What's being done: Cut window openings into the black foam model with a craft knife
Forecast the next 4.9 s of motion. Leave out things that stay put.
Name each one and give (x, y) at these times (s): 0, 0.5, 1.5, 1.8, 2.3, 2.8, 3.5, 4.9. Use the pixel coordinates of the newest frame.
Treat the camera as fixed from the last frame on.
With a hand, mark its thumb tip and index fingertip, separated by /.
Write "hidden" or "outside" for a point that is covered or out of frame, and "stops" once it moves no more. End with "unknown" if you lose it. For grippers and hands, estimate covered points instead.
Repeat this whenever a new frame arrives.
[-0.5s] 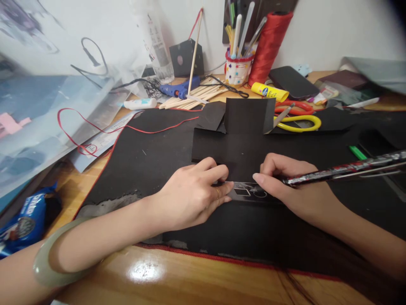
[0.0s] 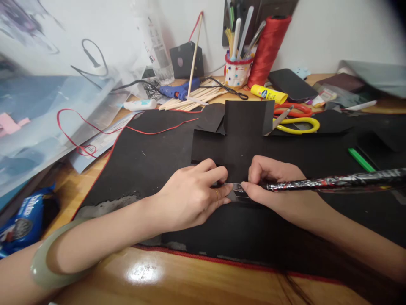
black patterned pen: (330, 182) (326, 184) (331, 185) (329, 180) (320, 177) (319, 173) (342, 166) (379, 189)
left hand: (230, 200)/(232, 190) (229, 199)/(229, 190) (229, 199)/(233, 189) (229, 200)/(233, 189) (230, 199)/(230, 190) (230, 201)/(232, 190) (229, 201)/(234, 189) (255, 203)/(256, 192)
right hand: (246, 184)/(259, 188) (245, 187)/(258, 192) (256, 183)/(270, 190) (258, 184)/(272, 191) (241, 187)/(256, 190) (241, 182)/(255, 186) (255, 179)/(275, 186) (273, 185)/(291, 188)

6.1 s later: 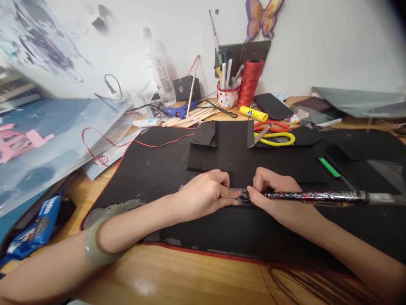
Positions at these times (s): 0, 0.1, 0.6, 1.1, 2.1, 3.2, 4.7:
black patterned pen: (320, 197) (323, 197) (324, 192) (320, 189) (298, 170) (289, 186) (296, 166)
right hand: (250, 188)/(263, 194) (252, 188)/(264, 193) (259, 189)/(271, 193) (248, 190)/(261, 196) (244, 186)/(257, 191) (247, 189)/(257, 193) (248, 187)/(261, 192)

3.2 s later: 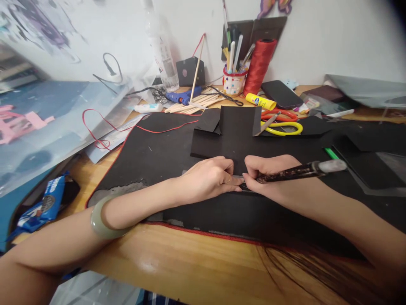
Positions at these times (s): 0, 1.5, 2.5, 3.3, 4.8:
black cross-shaped foam model sheet: (238, 147) (238, 147) (238, 147) (238, 147) (260, 100)
metal stencil ruler: (241, 182) (241, 182) (256, 167) (196, 116) (200, 91)
black patterned pen: (295, 173) (305, 152) (372, 152) (294, 210) (328, 184)
left hand: (240, 190)/(241, 187) (240, 190)/(244, 185) (235, 172)/(247, 165) (194, 127)/(195, 113) (203, 109)/(199, 86)
right hand: (251, 176)/(261, 179) (251, 174)/(265, 178) (329, 121)/(301, 137) (258, 195)/(257, 183) (292, 157)/(301, 142)

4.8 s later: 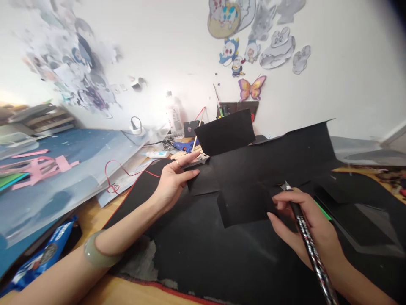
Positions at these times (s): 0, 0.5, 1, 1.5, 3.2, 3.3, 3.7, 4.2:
black cross-shaped foam model sheet: (240, 169) (233, 177) (234, 180) (233, 184) (217, 180) (215, 181) (203, 191) (200, 194)
black patterned pen: (308, 241) (307, 234) (298, 242) (284, 253) (325, 174) stops
left hand: (201, 172)/(198, 154) (203, 173)/(204, 165) (198, 167)/(203, 166) (197, 166)/(200, 165) (188, 166)/(190, 168) (188, 169)/(190, 171) (192, 218)/(201, 208) (194, 250)/(199, 240)
right hand: (273, 213)/(275, 202) (275, 214)/(275, 203) (271, 218)/(267, 208) (270, 226)/(260, 217) (275, 177)/(262, 168) (276, 178)/(266, 167) (269, 176)/(258, 173) (262, 173)/(250, 168)

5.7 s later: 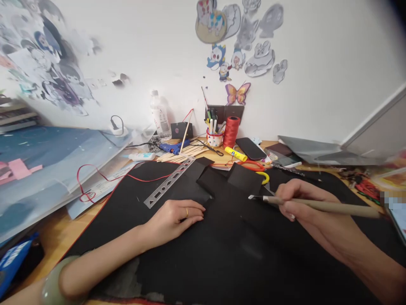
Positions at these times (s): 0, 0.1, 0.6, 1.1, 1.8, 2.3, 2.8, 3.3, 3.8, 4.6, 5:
beige-handled craft knife: (314, 205) (293, 208) (267, 211) (253, 208) (255, 205) (252, 202) (258, 208) (261, 209) (259, 211) stops
left hand: (201, 216)/(207, 218) (197, 218)/(204, 216) (220, 264)/(224, 253) (223, 271)/(228, 252) (222, 268)/(227, 249) (221, 269)/(228, 251) (223, 272)/(232, 249) (225, 281)/(234, 251) (224, 274)/(234, 250) (222, 277)/(232, 250) (223, 279)/(233, 250)
right hand: (280, 202)/(286, 205) (261, 204)/(265, 209) (232, 214)/(242, 221) (222, 216)/(233, 221) (224, 217)/(236, 219) (220, 216)/(233, 217) (225, 215)/(233, 218) (227, 218)/(235, 219) (229, 218)/(237, 218) (231, 219)/(238, 220) (232, 220)/(239, 220)

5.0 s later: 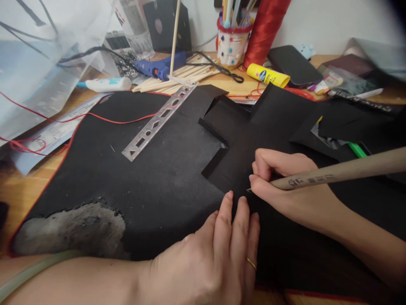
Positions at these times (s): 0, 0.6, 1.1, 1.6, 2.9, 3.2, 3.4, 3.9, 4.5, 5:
black cross-shaped foam model sheet: (254, 141) (254, 141) (254, 141) (254, 141) hidden hidden (201, 173) (206, 169) stops
beige-handled craft knife: (330, 174) (328, 174) (328, 175) (328, 172) (301, 167) (309, 166) (308, 163) (299, 154) (312, 154) (313, 151)
right hand: (259, 179)/(279, 183) (259, 179)/(278, 184) (259, 180)/(279, 184) (259, 180)/(279, 183) (256, 188)/(277, 190) (257, 191)/(276, 190) (257, 194)/(274, 188) (257, 192)/(268, 184) (258, 185)/(269, 179) (256, 182)/(270, 177)

